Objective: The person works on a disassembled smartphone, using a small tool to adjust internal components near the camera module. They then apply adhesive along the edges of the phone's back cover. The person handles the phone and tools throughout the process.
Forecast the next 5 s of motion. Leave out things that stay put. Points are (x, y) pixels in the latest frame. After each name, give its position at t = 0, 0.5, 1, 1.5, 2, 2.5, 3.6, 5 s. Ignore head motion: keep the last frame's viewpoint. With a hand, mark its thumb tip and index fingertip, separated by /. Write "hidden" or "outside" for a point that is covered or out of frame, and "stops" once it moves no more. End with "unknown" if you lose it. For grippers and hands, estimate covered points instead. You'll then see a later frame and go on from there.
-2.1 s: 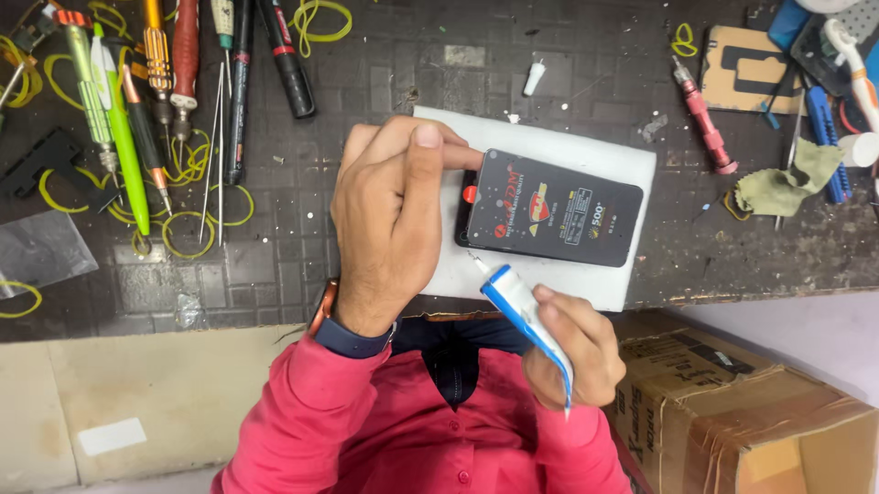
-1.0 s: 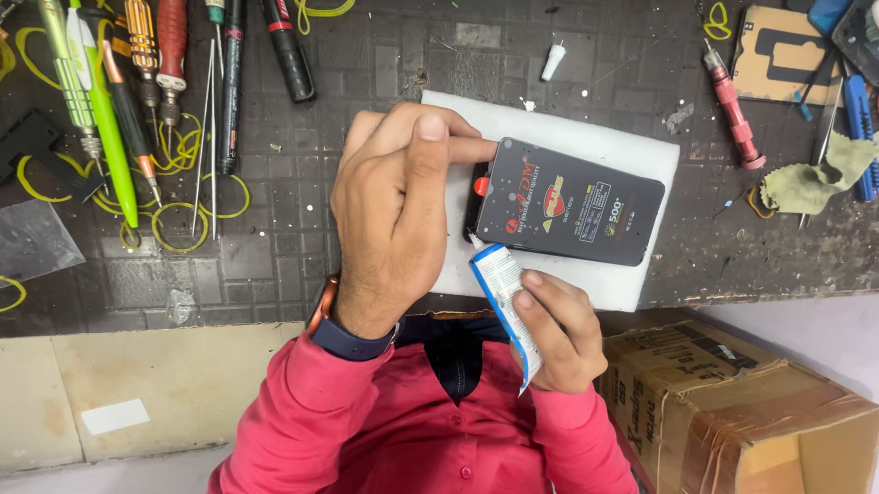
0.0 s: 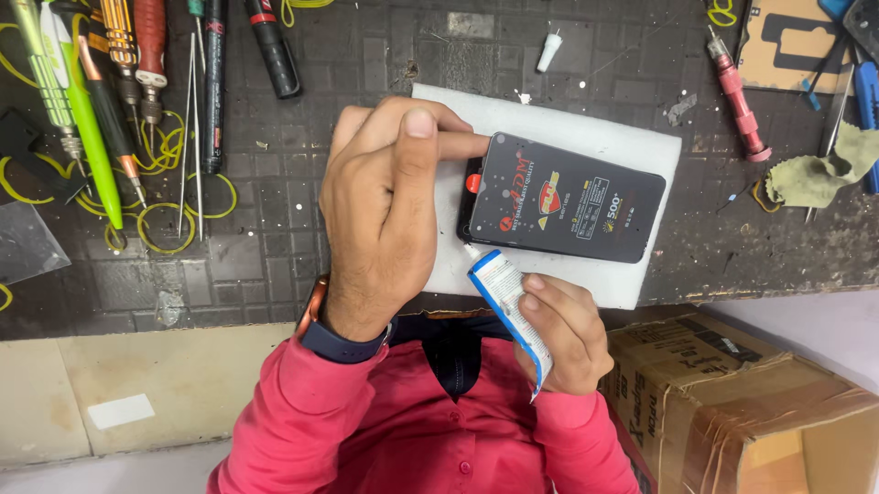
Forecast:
blue and white adhesive tube: (512, 309) (521, 310) (530, 307) (536, 304) (549, 298) (556, 297) (569, 297) (592, 301)
right hand: (521, 295)/(531, 294) (536, 294)/(542, 295) (563, 300)/(557, 290) (574, 295)/(565, 289) (588, 300)/(578, 287) (599, 303)/(586, 288) (614, 304)/(603, 288) (634, 305)/(621, 293)

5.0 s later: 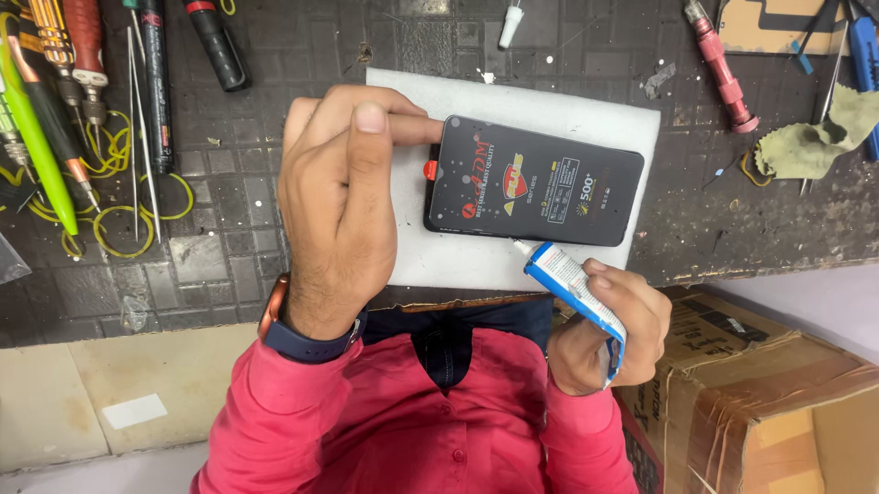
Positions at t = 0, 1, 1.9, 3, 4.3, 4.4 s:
blue and white adhesive tube: (575, 288) (589, 286) (601, 288) (613, 288) (633, 288) (633, 289)
right hand: (619, 291)/(605, 279) (630, 291)/(618, 279) (642, 293)/(630, 282) (654, 300)/(647, 284) (679, 301)/(671, 284) (679, 301)/(670, 285)

